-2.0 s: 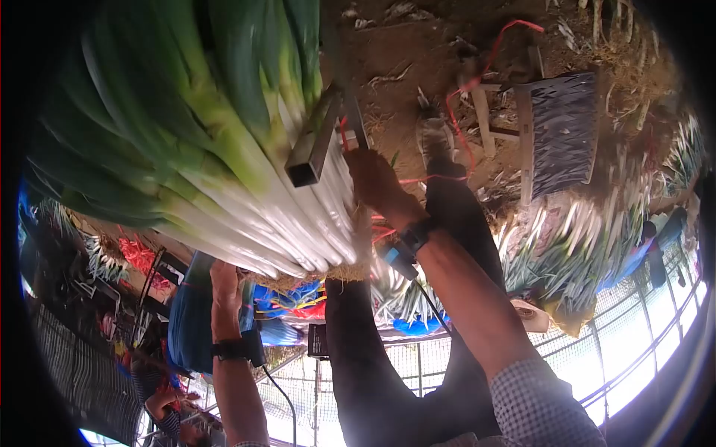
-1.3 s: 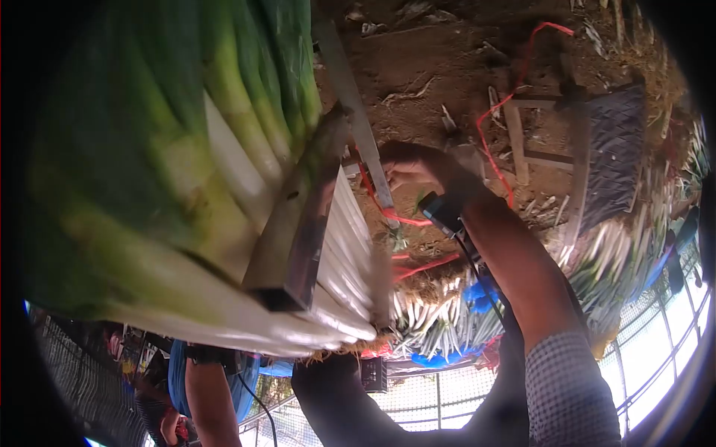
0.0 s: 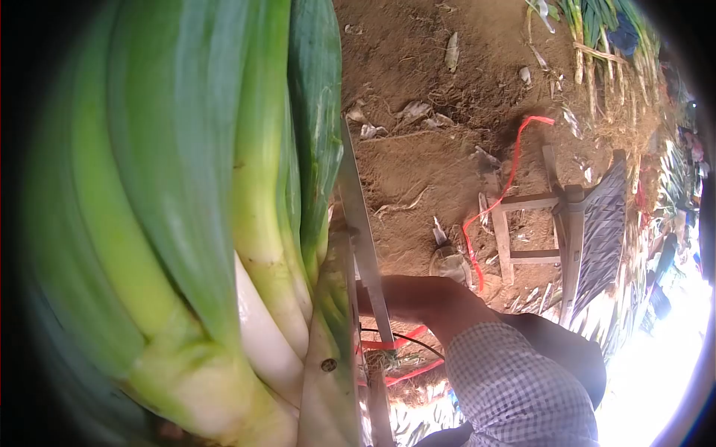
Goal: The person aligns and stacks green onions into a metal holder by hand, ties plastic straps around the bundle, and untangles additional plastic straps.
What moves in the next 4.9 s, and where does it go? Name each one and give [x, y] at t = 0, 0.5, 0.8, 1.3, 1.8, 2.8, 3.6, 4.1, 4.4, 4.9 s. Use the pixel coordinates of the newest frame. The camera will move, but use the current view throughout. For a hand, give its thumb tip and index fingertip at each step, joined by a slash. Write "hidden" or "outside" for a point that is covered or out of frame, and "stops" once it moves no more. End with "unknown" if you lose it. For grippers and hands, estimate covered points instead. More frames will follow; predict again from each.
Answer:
red plastic strap: [386, 345] [387, 339] [392, 344] [176, 385] [199, 392] outside outside outside outside outside
left hand: [184, 337]/[189, 329] [182, 352]/[186, 343] [172, 357]/[176, 346] [155, 397]/[163, 400] [150, 429]/[154, 425] outside outside outside outside outside
right hand: [311, 274]/[309, 274] [361, 307]/[359, 321] [422, 352]/[431, 354] [469, 388]/[469, 370] [427, 370]/[421, 357] outside outside outside outside outside

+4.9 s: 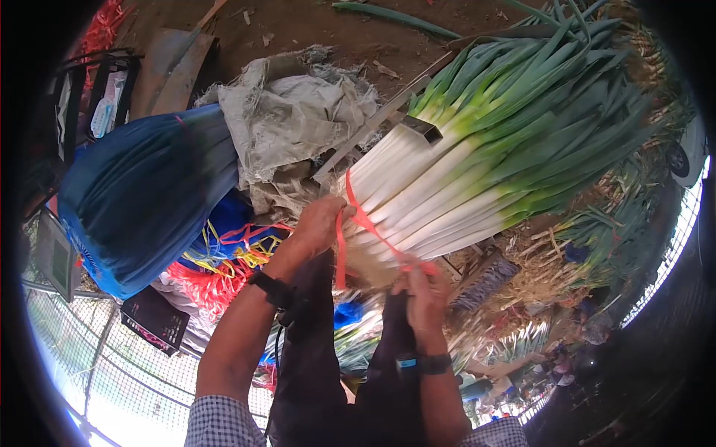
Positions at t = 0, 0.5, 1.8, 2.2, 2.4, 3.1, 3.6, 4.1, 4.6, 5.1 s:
red plastic strap: [369, 228] [357, 227] [369, 234] [376, 238] [375, 235] [361, 231] [355, 223] [359, 226] [354, 219] [341, 221]
left hand: [352, 212]/[341, 214] [346, 203]/[339, 203] [349, 201]/[346, 202] [346, 202]/[342, 199] [346, 202]/[344, 200] [342, 202]/[340, 206] [340, 202]/[339, 204] [342, 201]/[341, 205] [340, 198]/[340, 200] [327, 207]/[330, 204]
right hand: [409, 268]/[399, 266] [361, 288]/[358, 285] [388, 273]/[393, 276] [509, 204]/[516, 189] [492, 136]/[496, 114] [483, 120]/[475, 100] [480, 118]/[473, 99] [480, 118]/[474, 99] [461, 122]/[456, 106] [362, 232]/[367, 231]

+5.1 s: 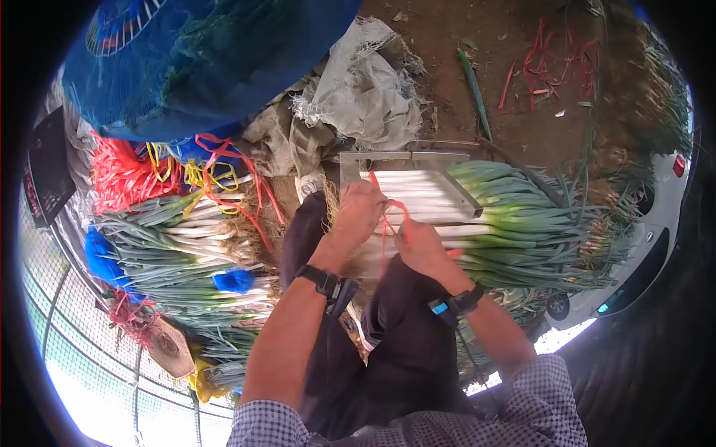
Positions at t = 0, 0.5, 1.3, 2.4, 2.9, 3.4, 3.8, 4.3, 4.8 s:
red plastic strap: [385, 221] [384, 238] [386, 225] [391, 223] [389, 223] [378, 213] [376, 220] [371, 212] [371, 212]
left hand: [385, 204]/[384, 202] [384, 237]/[386, 232] [353, 294]/[357, 288] [376, 280]/[380, 284] [373, 280]/[377, 283] [376, 240]/[376, 243] [331, 225]/[340, 227] [360, 236]/[361, 244] [359, 224]/[363, 236]
right hand: [398, 241]/[399, 241] [389, 253]/[388, 257] [380, 213]/[380, 212] [380, 206]/[384, 207] [380, 201]/[382, 203] [377, 200]/[377, 207] [406, 181]/[393, 187] [368, 160]/[362, 168] [360, 160]/[362, 170]

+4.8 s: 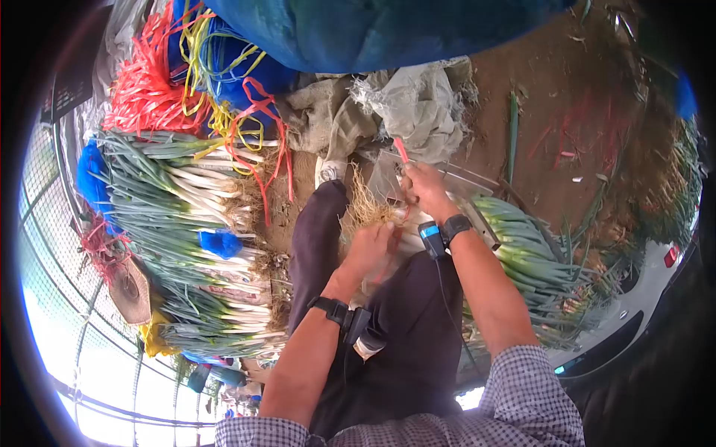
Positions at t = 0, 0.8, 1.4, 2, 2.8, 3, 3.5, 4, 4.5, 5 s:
red plastic strap: [403, 217] [405, 210] [400, 217] [402, 211] [398, 216] [399, 214] [399, 233] [402, 225] stops
left hand: [390, 225]/[388, 238] [368, 221]/[381, 242] [358, 239]/[369, 267] [368, 233]/[372, 256] [381, 232]/[378, 225] [381, 234]/[377, 230] [382, 258]/[387, 264] [384, 225]/[386, 239] [394, 226]/[395, 220] [389, 227]/[395, 230]
right hand: [406, 163]/[404, 174] [411, 198]/[406, 205] [414, 156]/[412, 163] [404, 152]/[403, 158] [402, 150]/[400, 158] [406, 154]/[402, 162] [420, 184]/[413, 190] [433, 190]/[424, 187] [413, 219]/[413, 230] [441, 162]/[433, 171]

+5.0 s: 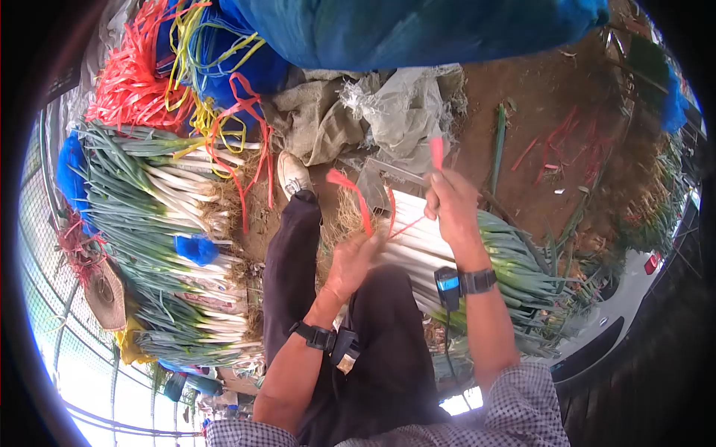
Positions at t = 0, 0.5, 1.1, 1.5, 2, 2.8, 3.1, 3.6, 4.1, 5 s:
red plastic strap: [392, 232] [391, 232] [381, 229] [390, 221] [389, 218] [398, 220] [396, 223] [389, 223] [390, 233] [391, 243]
left hand: [377, 238]/[383, 241] [387, 241]/[384, 237] [380, 240]/[381, 244] [382, 231]/[385, 225] [384, 245]/[390, 230] [389, 250]/[387, 246] [377, 249]/[377, 245] [364, 264]/[375, 250] [380, 256]/[385, 246] [393, 258]/[389, 248]
right hand: [436, 172]/[426, 181] [437, 220]/[427, 220] [392, 237]/[390, 230] [386, 240]/[385, 239] [394, 240]/[390, 234] [395, 243]/[389, 241] [394, 244]/[389, 243] [409, 209]/[413, 209] [411, 238]/[417, 229] [525, 285]/[531, 280]

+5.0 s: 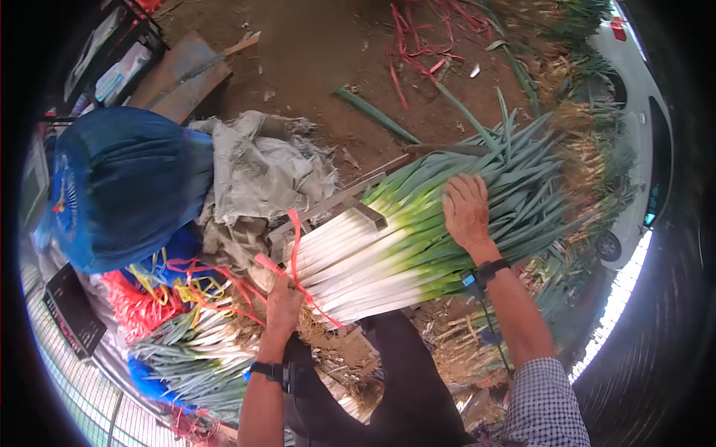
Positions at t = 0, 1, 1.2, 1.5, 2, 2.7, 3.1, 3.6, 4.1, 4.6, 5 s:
tangle of yellow plastic straps: [173, 288] [173, 288] [173, 288] [173, 288] [173, 288] [173, 288] [173, 288] [165, 280] [172, 298] [179, 321] [179, 321]
left hand: [301, 292]/[295, 287] [375, 342]/[365, 334] [363, 353]/[352, 344] [322, 403]/[316, 399] [336, 444]/[339, 443] [304, 442]/[307, 438] [327, 443]/[334, 444] [250, 372]/[248, 370] [252, 369]/[250, 363] [244, 378]/[242, 372] [242, 379]/[240, 373]
right hand: [449, 200]/[449, 189] [508, 176]/[511, 172] [501, 180]/[501, 176] [492, 162]/[490, 155] [502, 160]/[506, 152] [351, 306]/[352, 296] [254, 354]/[259, 345] [188, 318]/[185, 312] [202, 325]/[198, 323] [202, 318]/[196, 314] [213, 319]/[196, 315]

